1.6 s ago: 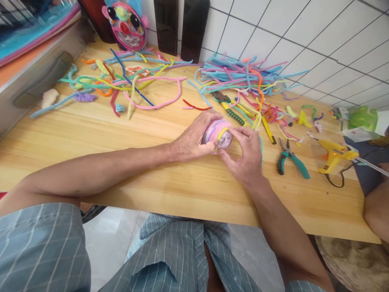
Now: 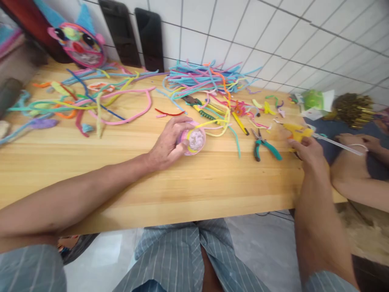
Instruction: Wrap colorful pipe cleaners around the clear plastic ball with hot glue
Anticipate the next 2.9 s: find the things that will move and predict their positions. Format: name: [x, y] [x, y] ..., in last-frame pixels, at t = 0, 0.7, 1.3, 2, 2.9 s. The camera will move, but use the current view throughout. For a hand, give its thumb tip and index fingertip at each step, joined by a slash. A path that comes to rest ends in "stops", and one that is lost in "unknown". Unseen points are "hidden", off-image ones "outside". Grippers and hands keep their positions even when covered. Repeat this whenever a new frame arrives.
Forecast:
yellow hot glue gun: [298, 133] [241, 134] [224, 135] [220, 139] [222, 138]
long yellow pipe cleaner: [210, 123] [204, 121] [207, 122] [203, 114] [208, 113]
left hand: [189, 143]/[195, 128] [187, 140]/[191, 117] [192, 145]/[199, 125] stops
right hand: [284, 134]/[295, 141] [236, 145]/[236, 144] [222, 147]/[222, 149] [219, 149]/[223, 152] [220, 149]/[220, 148]

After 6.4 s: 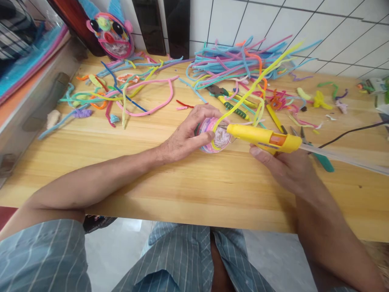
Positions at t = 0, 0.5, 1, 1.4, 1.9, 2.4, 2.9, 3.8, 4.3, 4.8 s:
yellow hot glue gun: [266, 139] [265, 139] [265, 140] [265, 138] [263, 141] [388, 142] [380, 146] [360, 156] stops
long yellow pipe cleaner: [252, 89] [253, 87] [252, 89] [251, 88] [250, 87] [246, 98] [238, 103] [221, 124] [221, 130] [234, 131]
left hand: [216, 137]/[223, 119] [216, 137]/[223, 119] [215, 137]/[223, 119] [215, 137]/[222, 119] [214, 137]/[221, 118] [212, 144]/[222, 117] [214, 139]/[221, 116] [218, 136]/[225, 121] [216, 139]/[229, 127] [216, 139]/[226, 129]
right hand: [249, 147]/[249, 150] [249, 147]/[250, 150] [248, 146]/[250, 150] [248, 147]/[248, 150] [249, 149]/[250, 152] [360, 135]/[356, 148] unknown

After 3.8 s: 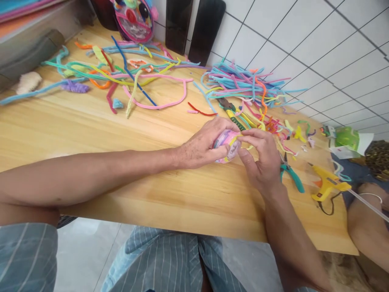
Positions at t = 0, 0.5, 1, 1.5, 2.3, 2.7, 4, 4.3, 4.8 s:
long yellow pipe cleaner: [235, 138] [233, 143] [245, 147] [241, 144] [233, 142] [231, 144] [231, 141] [231, 142] [232, 138]
left hand: [231, 149]/[239, 136] [227, 150]/[242, 142] [228, 150]/[238, 144] [230, 158]/[238, 141] [231, 158]/[240, 139] [230, 158]/[239, 130] [227, 150]/[238, 129] stops
right hand: [238, 149]/[235, 139] [234, 151]/[235, 140] [228, 154]/[235, 138] [225, 155]/[234, 139] [224, 154]/[236, 138] stops

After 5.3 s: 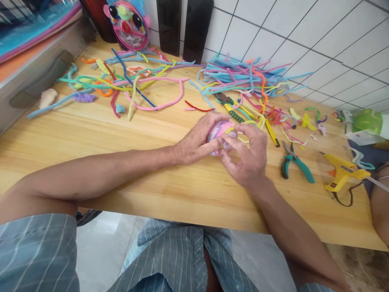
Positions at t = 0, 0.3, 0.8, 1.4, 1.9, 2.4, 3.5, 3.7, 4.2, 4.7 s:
long yellow pipe cleaner: [233, 127] [233, 127] [244, 122] [244, 120] [243, 120] stops
left hand: [224, 144]/[232, 122] [219, 129]/[224, 115] [216, 104]/[209, 116] [219, 113]/[209, 116] [224, 121]/[216, 118] [226, 128]/[217, 119] [211, 112]/[207, 114] stops
right hand: [222, 148]/[222, 136] [221, 147]/[237, 130] [241, 137]/[242, 138] [249, 138]/[241, 141] [246, 142]/[240, 145] [272, 125]/[257, 128] [227, 142]/[235, 135] stops

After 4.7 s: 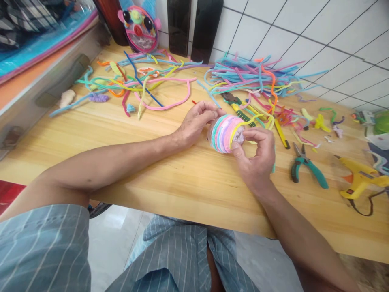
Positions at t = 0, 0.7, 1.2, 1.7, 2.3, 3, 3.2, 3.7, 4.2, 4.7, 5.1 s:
long yellow pipe cleaner: [249, 121] [248, 121] [248, 120] [250, 120] [250, 121] [243, 132] [243, 131] [239, 134] [237, 134] [237, 132] [236, 130]
left hand: [216, 113]/[214, 113] [220, 103]/[218, 112] [233, 123]/[230, 116] [234, 123]/[230, 117] [234, 125]/[230, 117] [233, 143]/[236, 120] [234, 150]/[238, 121] [233, 145]/[233, 123] [230, 146]/[235, 122] [234, 137]/[228, 123] [233, 132]/[223, 122]
right hand: [233, 142]/[242, 135] [232, 143]/[243, 134] [250, 132]/[254, 129] [258, 130]/[259, 130] [260, 129]/[260, 128] [232, 143]/[244, 131] [235, 142]/[246, 129] [238, 141]/[241, 132] [235, 142]/[240, 132] [231, 143]/[236, 133] [228, 146]/[237, 131]

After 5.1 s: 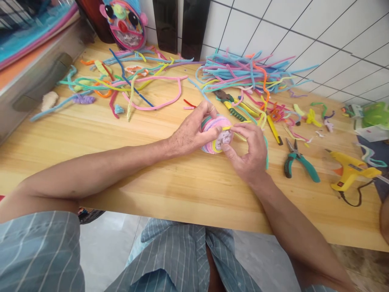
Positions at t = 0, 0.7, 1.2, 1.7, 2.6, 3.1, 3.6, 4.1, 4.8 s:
long yellow pipe cleaner: [227, 128] [234, 120] [226, 129] [223, 129] [225, 130] [222, 129] [215, 144] [224, 126] [225, 126]
left hand: [224, 131]/[215, 121] [225, 131]/[215, 121] [223, 131]/[214, 121] [220, 130]/[219, 119] [221, 131]/[222, 121] [219, 128]/[220, 121] [223, 128]/[218, 120] [219, 125]/[220, 115] [220, 127]/[220, 113]
right hand: [221, 144]/[228, 129] [223, 145]/[232, 127] [228, 142]/[228, 130] [224, 144]/[223, 128] [231, 137]/[224, 125] [231, 139]/[222, 128] [229, 143]/[221, 128] stops

